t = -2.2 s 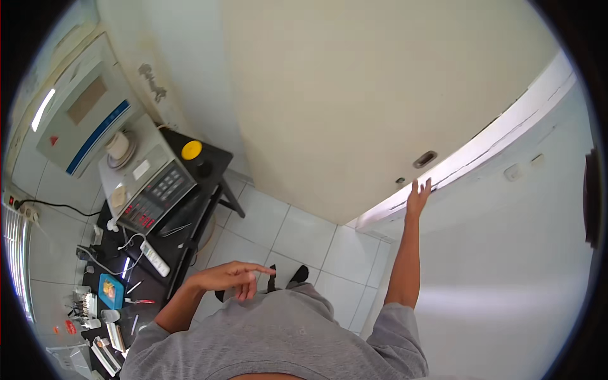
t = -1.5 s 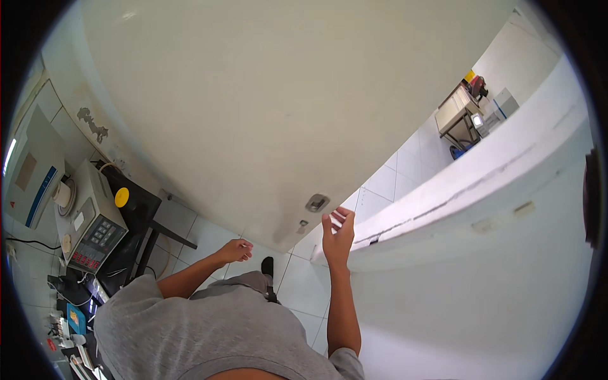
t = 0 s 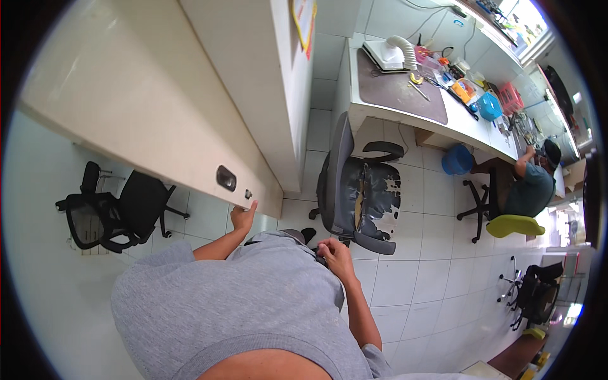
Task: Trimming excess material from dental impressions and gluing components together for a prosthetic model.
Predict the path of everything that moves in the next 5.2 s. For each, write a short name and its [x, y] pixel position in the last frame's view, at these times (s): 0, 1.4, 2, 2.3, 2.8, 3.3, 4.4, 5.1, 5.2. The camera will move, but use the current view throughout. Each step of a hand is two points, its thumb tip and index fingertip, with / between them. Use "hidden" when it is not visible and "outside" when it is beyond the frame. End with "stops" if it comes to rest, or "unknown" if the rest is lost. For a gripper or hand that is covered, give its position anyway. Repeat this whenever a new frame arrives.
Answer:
cream door: [157, 109] [213, 224] [225, 202] stops
black office chair with peeling seat: [361, 190] [361, 190] [359, 195] [372, 185] [365, 186] [393, 177] [384, 173] [385, 167] [388, 169]
left hand: [255, 204]/[246, 206] [310, 267]/[307, 266] [357, 228]/[352, 231] [400, 208]/[396, 206] [377, 215]/[374, 218] [422, 190]/[416, 190] [381, 167]/[374, 163] [370, 165]/[360, 164] [371, 166]/[360, 165]
right hand: [321, 245]/[320, 245] [429, 286]/[429, 283] [515, 251]/[499, 258] [573, 219]/[563, 228] [568, 172]/[559, 182] [503, 158]/[499, 157] [456, 207]/[452, 206] [442, 193]/[439, 193] [442, 191]/[439, 191]

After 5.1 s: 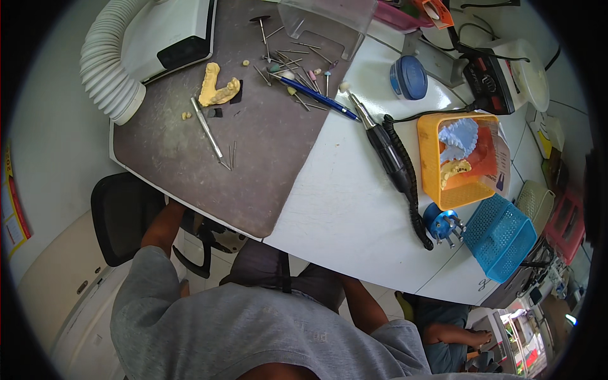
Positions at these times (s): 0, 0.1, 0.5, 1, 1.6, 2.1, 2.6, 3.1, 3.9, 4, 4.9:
black office chair with peeling seat: [176, 228] [180, 231] [180, 230] [180, 220] [180, 215] [172, 204] [176, 192] [186, 200] [205, 214] [210, 217] [233, 270]
left hand: [208, 185]/[205, 172] [210, 185]/[206, 172] [209, 187]/[204, 175] [236, 202]/[229, 191] [238, 194]/[231, 184] [271, 203]/[266, 193] [251, 203]/[245, 198] [267, 193]/[263, 185] [303, 205]/[302, 195] [310, 204]/[309, 192] [319, 285]/[315, 276]
right hand: [323, 252]/[329, 243] [326, 247]/[333, 239] [325, 240]/[332, 234] [341, 234]/[346, 227] [334, 236]/[337, 229] [352, 247]/[355, 242] [356, 256]/[355, 253] [337, 278]/[335, 275] [460, 305]/[462, 299] [483, 303]/[485, 297] [528, 247]/[528, 246]

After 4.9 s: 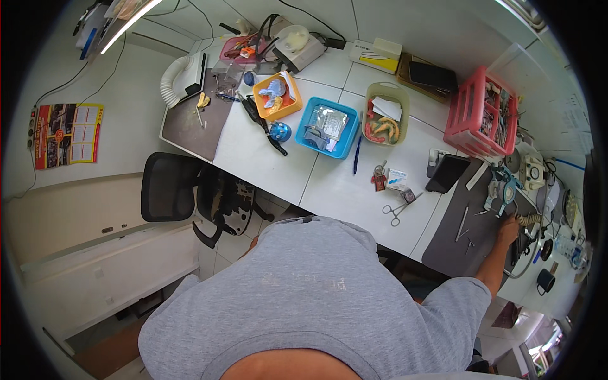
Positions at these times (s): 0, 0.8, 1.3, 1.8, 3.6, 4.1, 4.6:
dark-handled knife: hidden [314, 242] [262, 281] [245, 341] hidden hidden hidden
left hand: [266, 238]/[266, 235] [259, 198]/[262, 191] [261, 281]/[264, 279] [244, 342]/[246, 339] unknown
right hand: [510, 215]/[512, 216] [315, 241]/[307, 245] [258, 284]/[265, 284] [241, 339]/[245, 340] unknown

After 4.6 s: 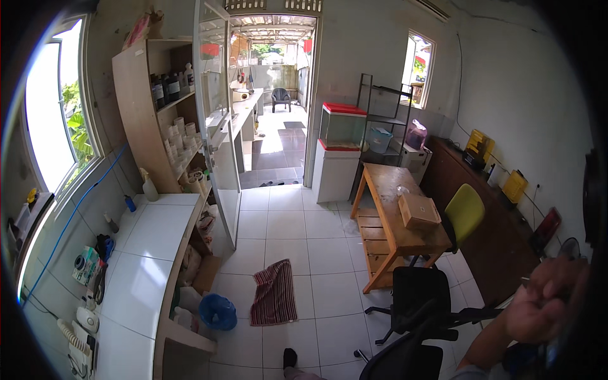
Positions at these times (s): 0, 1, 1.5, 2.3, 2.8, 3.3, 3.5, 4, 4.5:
dark-handled knife: hidden hidden hidden [290, 144] [276, 125] [272, 125] [268, 123] [260, 120] [250, 117]
left hand: outside [258, 130]/[262, 140] [271, 111]/[274, 117] [265, 86]/[268, 90] [271, 82]/[274, 85] [265, 93]/[267, 95] [263, 99]/[264, 101] [257, 89]/[259, 89] [248, 102]/[247, 102]

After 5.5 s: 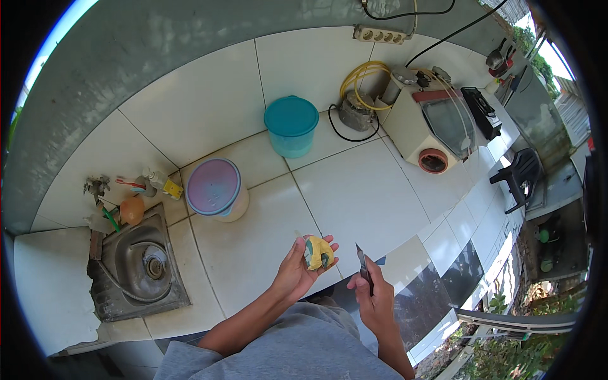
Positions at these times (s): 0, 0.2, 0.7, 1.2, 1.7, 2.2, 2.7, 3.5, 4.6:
dark-handled knife: [365, 268] [342, 278] [363, 283] [327, 280] [321, 276] [319, 287] [322, 288] [322, 281] [316, 284]
dental impression tray with yellow cast: [316, 253] [320, 249] [320, 253] [312, 258] [306, 258] [305, 271] [303, 266] [301, 265] [295, 264]
left hand: [301, 238]/[320, 241] [303, 236]/[316, 236] [302, 237]/[313, 240] [287, 234]/[316, 227] [288, 240]/[310, 227] [297, 254]/[319, 253] [285, 259]/[305, 249] [291, 284]/[294, 235] [273, 246]/[296, 237]
right hand: [358, 277]/[359, 261] [343, 288]/[345, 274] [356, 287]/[358, 272] [331, 294]/[326, 275] [329, 293]/[322, 273] [327, 302]/[317, 282] [321, 297]/[318, 275] [340, 292]/[321, 278] [319, 297]/[314, 277]

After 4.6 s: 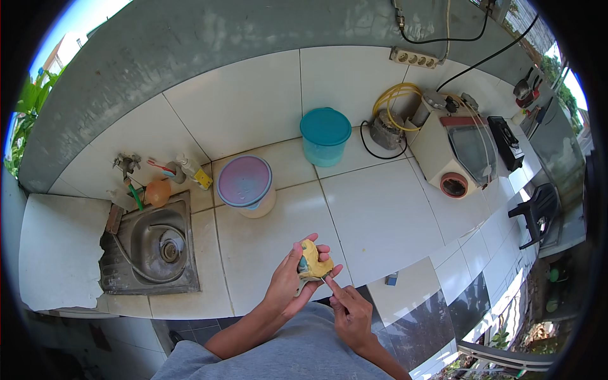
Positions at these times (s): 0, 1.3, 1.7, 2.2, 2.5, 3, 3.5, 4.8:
dark-handled knife: [330, 284] [352, 289] [358, 291] [344, 295] [339, 291] [342, 289] [355, 297] [339, 292]
dental impression tray with yellow cast: [313, 262] [316, 258] [318, 261] [323, 269] [323, 270] [327, 268] [314, 259] [321, 258]
left hand: [295, 242]/[317, 237] [319, 273]/[304, 232] [312, 261]/[318, 230] [310, 260]/[322, 241] [315, 251]/[329, 245] [311, 249]/[328, 239] [299, 243]/[314, 230] [337, 270]/[322, 233]
right hand: [329, 297]/[329, 276] [351, 296]/[355, 276] [359, 294]/[359, 278] [350, 304]/[340, 286] [353, 303]/[339, 285] [343, 301]/[341, 283] [354, 306]/[352, 284] [341, 299]/[336, 277]

